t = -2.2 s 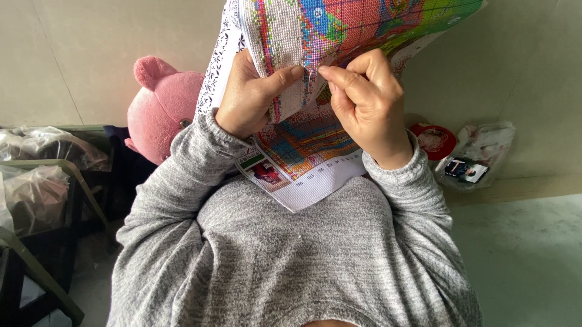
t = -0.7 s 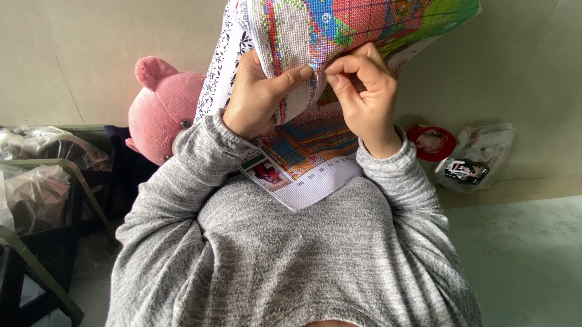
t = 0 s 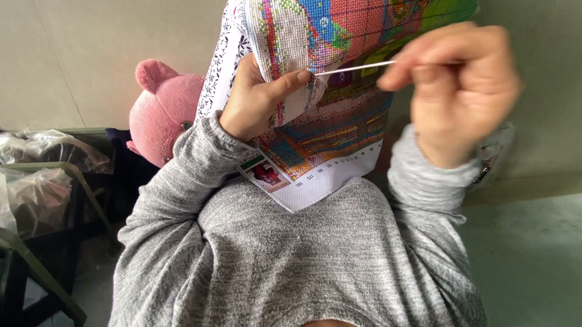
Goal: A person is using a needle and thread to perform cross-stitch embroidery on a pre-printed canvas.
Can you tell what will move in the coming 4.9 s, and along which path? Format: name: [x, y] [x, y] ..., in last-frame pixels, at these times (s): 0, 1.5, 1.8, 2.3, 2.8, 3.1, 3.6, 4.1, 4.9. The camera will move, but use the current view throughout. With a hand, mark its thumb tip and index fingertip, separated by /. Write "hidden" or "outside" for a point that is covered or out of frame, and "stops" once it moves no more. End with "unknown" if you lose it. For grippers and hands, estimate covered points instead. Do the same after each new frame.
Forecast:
needle with white thread: [387, 64] [317, 68] [321, 67] [317, 71] [319, 73] [319, 71] [321, 71] [308, 66] [437, 163]
right hand: [427, 63]/[432, 60] [334, 75]/[324, 66] [337, 74]/[327, 65] [332, 79]/[323, 69] [329, 73]/[328, 72] [333, 64]/[327, 66] [331, 62]/[327, 67] [308, 70]/[304, 66] [553, 271]/[511, 243]

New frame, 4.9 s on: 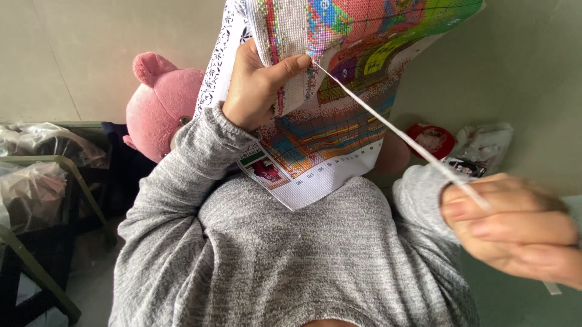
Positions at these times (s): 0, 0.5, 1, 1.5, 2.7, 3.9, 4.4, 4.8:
needle with white thread: [436, 163] [321, 69] [315, 65] [319, 67] [326, 67] [478, 76] [391, 15] [312, 65]
left hand: [308, 61]/[307, 46] [298, 63]/[301, 56] [299, 63]/[305, 50] [308, 70]/[308, 62] [312, 72]/[297, 78] [304, 66]/[303, 42] [299, 73]/[299, 51] [299, 66]/[302, 50]
right hand: [550, 274]/[509, 245] [340, 70]/[333, 65] [334, 71]/[322, 60] [336, 48]/[333, 56] [329, 54]/[330, 58] outside/[547, 107] [440, 15]/[430, 19] [326, 70]/[319, 59]

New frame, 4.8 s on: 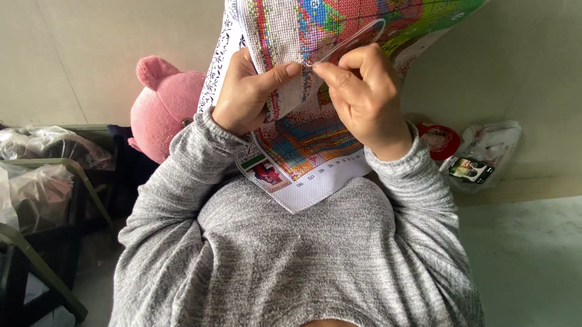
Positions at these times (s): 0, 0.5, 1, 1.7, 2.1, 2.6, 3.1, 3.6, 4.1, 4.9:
needle with white thread: [313, 65] [313, 64] [315, 64] [317, 65] [318, 77] [364, 186] [314, 61] [312, 63] [311, 64] [323, 56]
left hand: [299, 67]/[303, 50] [300, 68]/[305, 51] [304, 66]/[305, 49] [307, 68]/[307, 52] [304, 66]/[303, 52] [300, 59]/[295, 42] [302, 63]/[303, 48] [301, 65]/[304, 46] [301, 65]/[303, 47] [301, 50]/[302, 28]
right hand: [327, 70]/[319, 59] [333, 69]/[319, 62] [331, 56]/[323, 61] [323, 59]/[329, 61] [314, 90]/[312, 92] [413, 215]/[412, 226] [333, 63]/[323, 56] [331, 69]/[318, 60] [331, 70]/[318, 62] [368, 87]/[375, 70]

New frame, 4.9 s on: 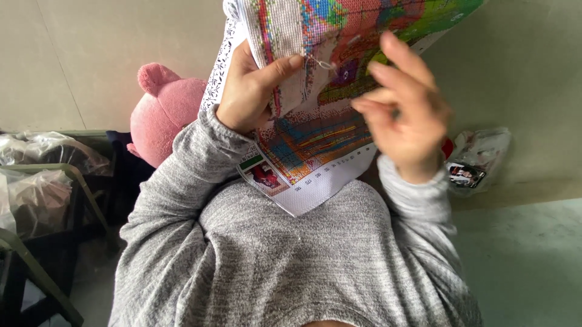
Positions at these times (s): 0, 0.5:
colorful printed cross-stitch canvas: [326, 87] [321, 75]
needle with white thread: [320, 64] [304, 57]
left hand: [300, 58]/[301, 37] [292, 25]/[294, 10]
right hand: [363, 93]/[370, 76] [382, 110]/[365, 103]

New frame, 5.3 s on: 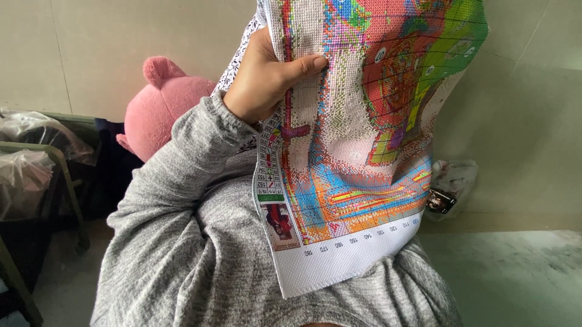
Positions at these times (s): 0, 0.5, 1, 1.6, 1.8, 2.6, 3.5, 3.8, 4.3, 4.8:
colorful printed cross-stitch canvas: [355, 123] [355, 123] [354, 122] [353, 122] [350, 121] [327, 102] [322, 101] [321, 100] [320, 94] [320, 86]
needle with white thread: hidden hidden hidden hidden hidden hidden [395, 98] [437, 84] hidden hidden
left hand: [325, 61]/[320, 45] [325, 62]/[321, 46] [324, 63]/[319, 46] [320, 60]/[315, 42] [315, 57]/[311, 38] [290, 65]/[286, 41] [296, 75]/[295, 58] [293, 79]/[293, 53] [293, 86]/[296, 70] [271, 46]/[275, 51]

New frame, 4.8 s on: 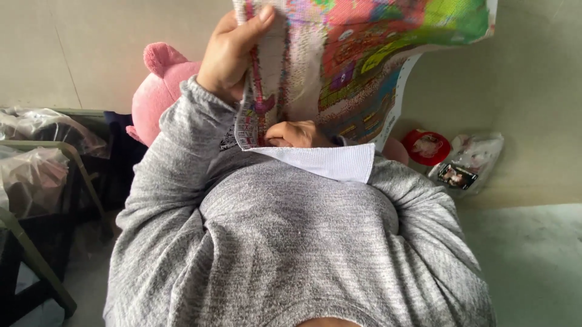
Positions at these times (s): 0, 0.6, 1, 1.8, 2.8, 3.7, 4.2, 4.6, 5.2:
colorful printed cross-stitch canvas: [332, 59] [367, 83] [372, 90] [357, 108] [358, 109] [358, 111] [360, 104] stops
needle with white thread: hidden hidden hidden [367, 90] [362, 84] [359, 87] [359, 111] [448, 175] [373, 84]
left hand: [276, 16]/[281, 22] [328, 46]/[329, 41] [350, 66]/[349, 54] [346, 87]/[346, 69] [350, 85]/[348, 69] [353, 86]/[352, 73] [343, 79]/[338, 65] [340, 75]/[337, 53] [341, 80]/[341, 62]
right hand: [272, 140]/[267, 136] [279, 146]/[280, 143] [373, 132]/[348, 132] [374, 96]/[374, 93] [375, 86]/[374, 85] [365, 84]/[375, 84] [356, 142]/[362, 138] [539, 259]/[516, 244] [392, 87]/[384, 82]

